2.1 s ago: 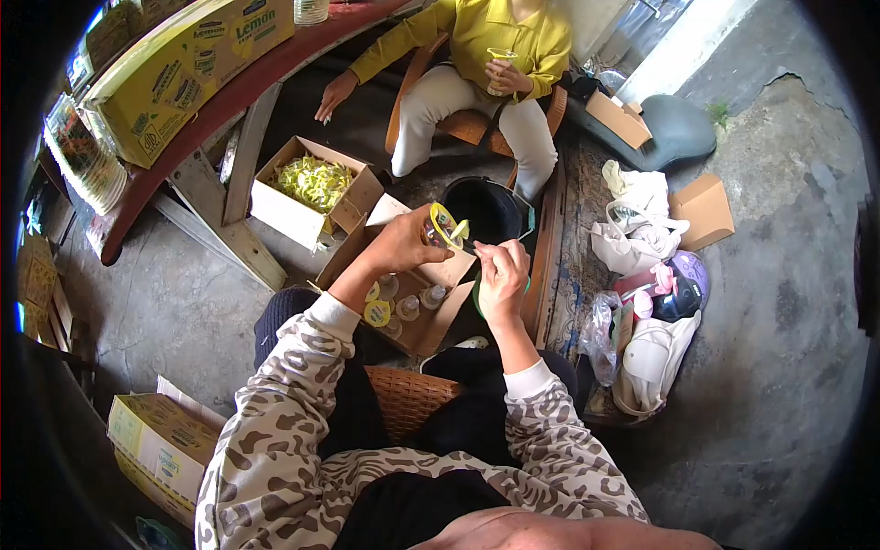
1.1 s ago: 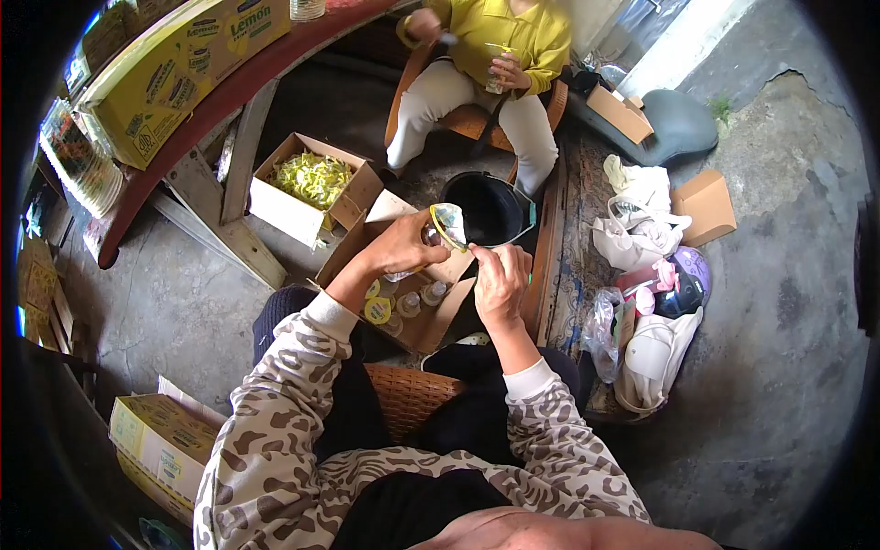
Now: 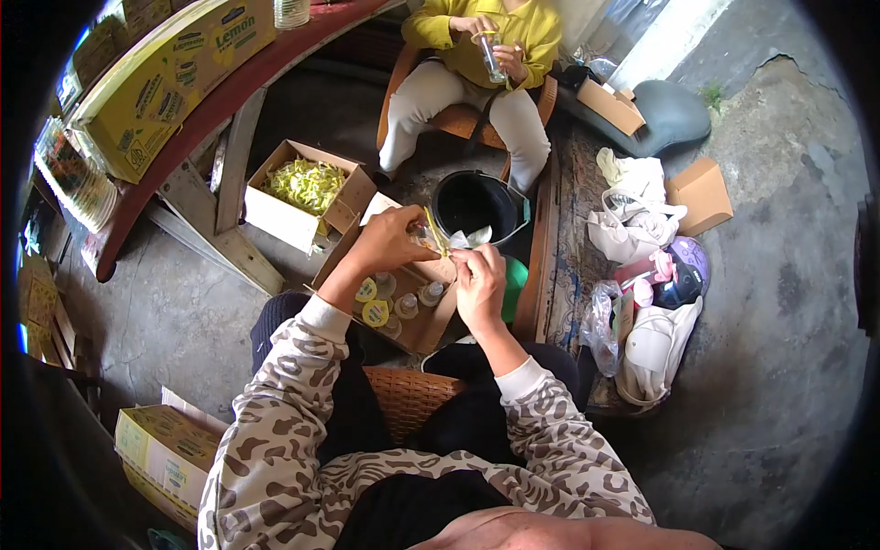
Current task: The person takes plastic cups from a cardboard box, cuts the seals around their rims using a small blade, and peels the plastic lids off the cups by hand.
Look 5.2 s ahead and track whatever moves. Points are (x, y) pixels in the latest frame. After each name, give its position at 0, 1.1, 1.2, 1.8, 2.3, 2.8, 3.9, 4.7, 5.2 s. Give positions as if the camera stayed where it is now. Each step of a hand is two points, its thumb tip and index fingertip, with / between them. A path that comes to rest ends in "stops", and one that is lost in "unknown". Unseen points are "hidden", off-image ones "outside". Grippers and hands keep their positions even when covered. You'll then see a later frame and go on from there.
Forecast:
clear printed plastic cup with yellow rim: (428, 234) (421, 243) (419, 242) (422, 254) (418, 251) (418, 257) (428, 256) (425, 245) (426, 244)
left hand: (435, 254)/(419, 223) (429, 277)/(427, 247) (422, 270)/(423, 238) (429, 281)/(432, 250) (431, 275)/(428, 247) (432, 269)/(439, 252) (441, 277)/(443, 266) (441, 258)/(439, 249) (439, 262)/(435, 236)

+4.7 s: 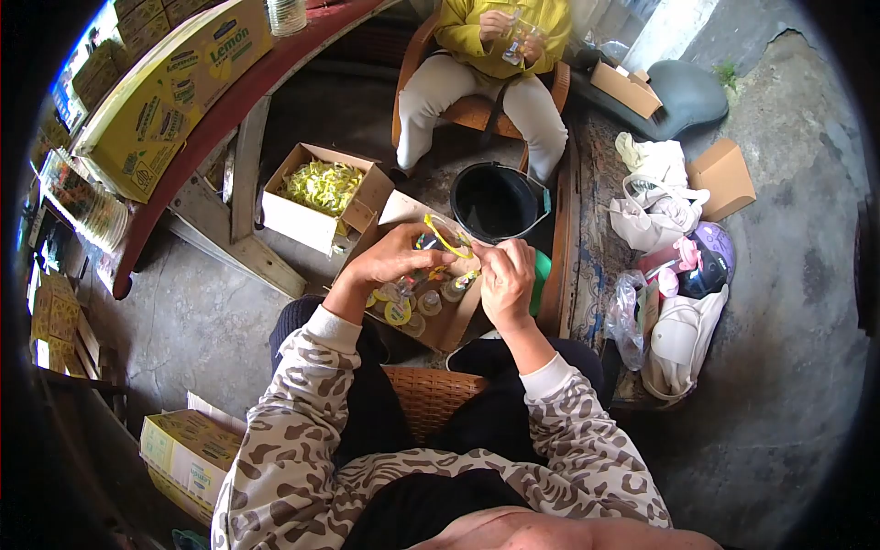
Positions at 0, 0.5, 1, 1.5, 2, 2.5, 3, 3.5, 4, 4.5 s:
small metal blade: (466, 239) (467, 242) (473, 235) (479, 227) (473, 231) (473, 230) (469, 233) (475, 229) (476, 230) (487, 229)
left hand: (453, 258)/(453, 248) (452, 261)/(449, 234) (453, 259)/(440, 223) (448, 255)/(433, 211) (452, 259)/(436, 213) (455, 262)/(436, 216) (456, 270)/(440, 226) (450, 259)/(436, 212) (455, 254)/(438, 205) (445, 255)/(440, 195)
right hand: (482, 257)/(476, 250) (482, 258)/(475, 253) (486, 247)/(487, 241) (491, 245)/(489, 229) (482, 248)/(483, 236) (484, 248)/(485, 234) (480, 250)/(480, 238) (487, 245)/(489, 238) (485, 247)/(489, 239) (494, 245)/(501, 238)

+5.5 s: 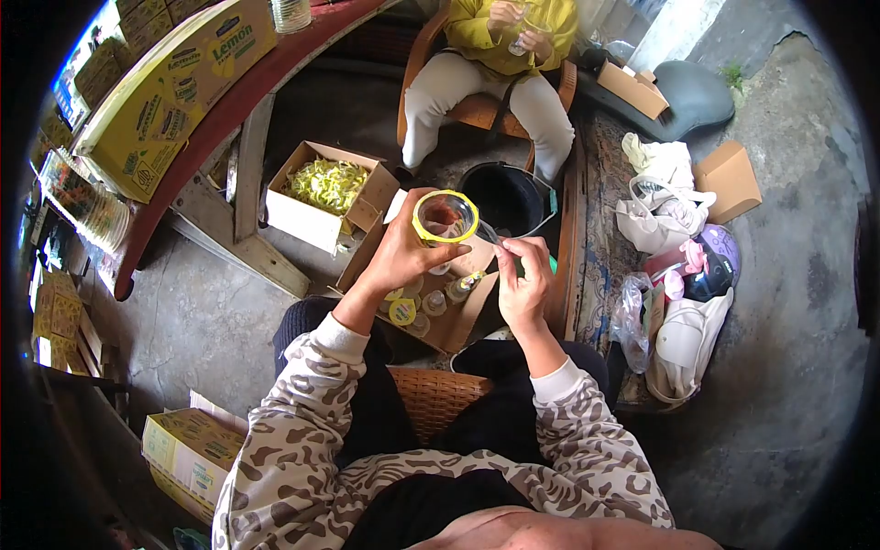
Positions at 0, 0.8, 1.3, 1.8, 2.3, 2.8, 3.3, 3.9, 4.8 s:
clear printed plastic cup with yellow rim: (444, 221) (442, 258) (441, 259) (457, 231) (471, 192) (489, 183) (477, 216) (482, 222) (484, 226)
small metal blade: (490, 234) (487, 231) (490, 229) (504, 225) (524, 214) (539, 207) (551, 206) (544, 207) (524, 223)
left hand: (465, 251)/(443, 195) (451, 223)/(450, 211) (462, 230)/(452, 213) (475, 234)/(465, 193) (481, 177)/(475, 188) (492, 200)/(477, 173) (474, 218)/(471, 204) (480, 227)/(476, 203) (489, 256)/(475, 192)
right hand: (498, 249)/(506, 244) (496, 247)/(503, 242) (498, 246)/(505, 242) (510, 242)/(516, 237) (531, 234)/(536, 229) (543, 227)/(552, 223) (552, 223)/(561, 220) (545, 223)/(554, 221) (525, 239)/(533, 236)

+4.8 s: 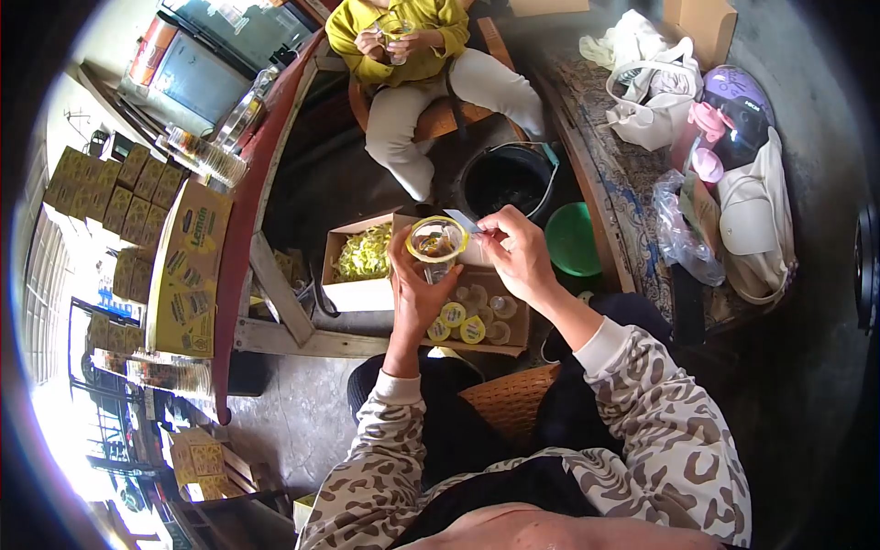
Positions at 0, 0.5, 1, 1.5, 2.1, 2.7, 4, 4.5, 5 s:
clear printed plastic cup with yellow rim: (436, 247) (435, 265) (441, 263) (442, 277) (442, 279) (446, 271) (445, 269) (460, 275) (454, 266)
small metal blade: (466, 223) (460, 231) (465, 233) (455, 245) (455, 247) (467, 236) (448, 255) (453, 243) (457, 251)
left hand: (460, 268)/(408, 225) (460, 279)/(408, 233) (472, 284)/(422, 236) (436, 270)/(436, 262) (437, 279)/(431, 251) (471, 284)/(425, 236) (453, 271)/(432, 253) (472, 285)/(447, 257) (457, 274)/(433, 246)
right hand: (478, 236)/(481, 229) (467, 249)/(467, 243) (467, 255)/(472, 249) (463, 265)/(465, 259) (461, 270)/(463, 262) (470, 256)/(470, 248) (467, 269)/(463, 262) (475, 257)/(471, 253) (473, 257)/(471, 253)

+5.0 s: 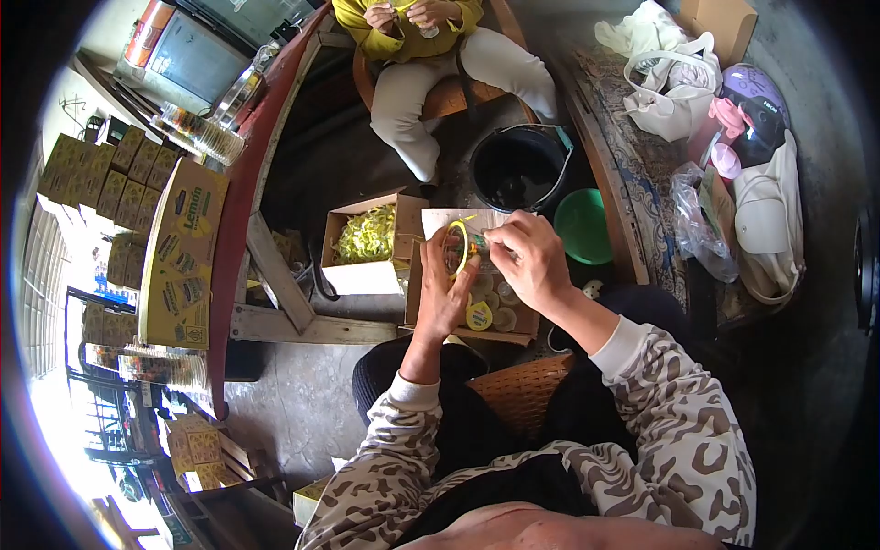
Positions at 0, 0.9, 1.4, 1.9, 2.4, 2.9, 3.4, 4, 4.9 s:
clear printed plastic cup with yellow rim: (472, 252) (480, 258) (489, 268) (475, 259) (434, 258) (426, 256) (433, 253) (410, 244) (422, 224)
small metal blade: (477, 235) (477, 238) (484, 208) (480, 216) (468, 239) (466, 244) (468, 240) (460, 241) (461, 234)
left hand: (475, 260)/(448, 229) (471, 254)/(456, 227) (456, 247)/(464, 240) (430, 240)/(445, 246) (398, 242)/(417, 231) (414, 252)/(424, 238) (425, 256)/(436, 241) (398, 249)/(411, 234) (408, 248)/(427, 254)
right hand: (495, 242)/(494, 238) (492, 245)/(493, 239) (501, 228)/(504, 221) (497, 233)/(500, 225) (490, 248)/(490, 241) (487, 260)/(480, 248) (487, 257)/(483, 247) (484, 253)/(483, 251) (484, 250)/(479, 248)

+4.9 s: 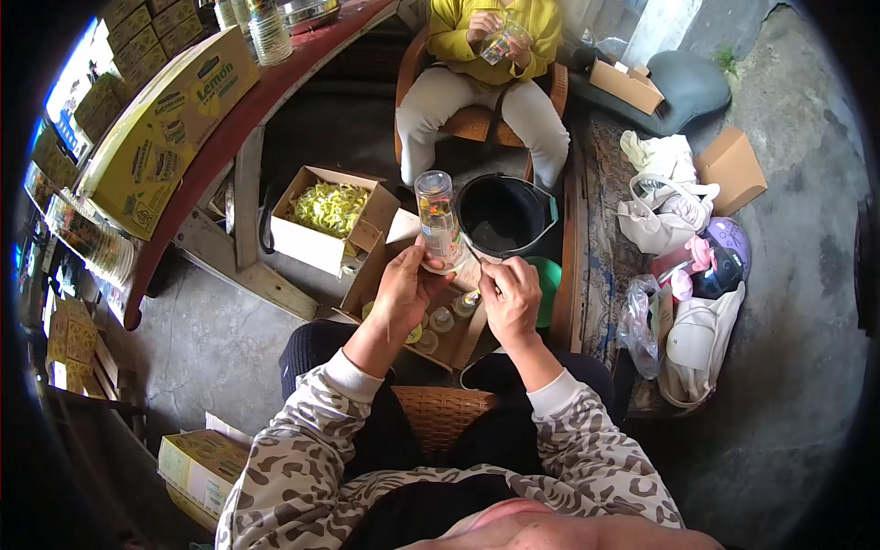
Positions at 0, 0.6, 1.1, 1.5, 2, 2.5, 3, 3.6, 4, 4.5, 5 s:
clear printed plastic cup with yellow rim: (437, 224) (460, 242) (444, 232) (430, 226) (433, 224) (478, 258) (482, 256) (460, 253) (461, 273) (461, 266) (465, 272)
small metal blade: (472, 250) (484, 248) (471, 252) (472, 254) (468, 250) (490, 239) (509, 230) (489, 240) (485, 244) (473, 255) (480, 247)
left hand: (414, 239)/(428, 253) (434, 250)/(445, 266) (415, 241)/(428, 255) (406, 233)/(425, 246) (412, 244)/(431, 256) (445, 263)/(467, 271) (443, 244)/(451, 243) (457, 258)/(441, 252) (458, 265)/(452, 255) (457, 266)/(451, 251) (450, 267)/(445, 261)
right hand: (483, 273)/(484, 269) (488, 265)/(492, 260) (483, 271)/(484, 267) (483, 273)/(487, 269) (479, 271)/(482, 272) (496, 266)/(494, 258) (504, 251)/(508, 247) (495, 259)/(497, 253) (490, 265)/(495, 257) (485, 271)/(487, 263) (496, 265)/(499, 258)

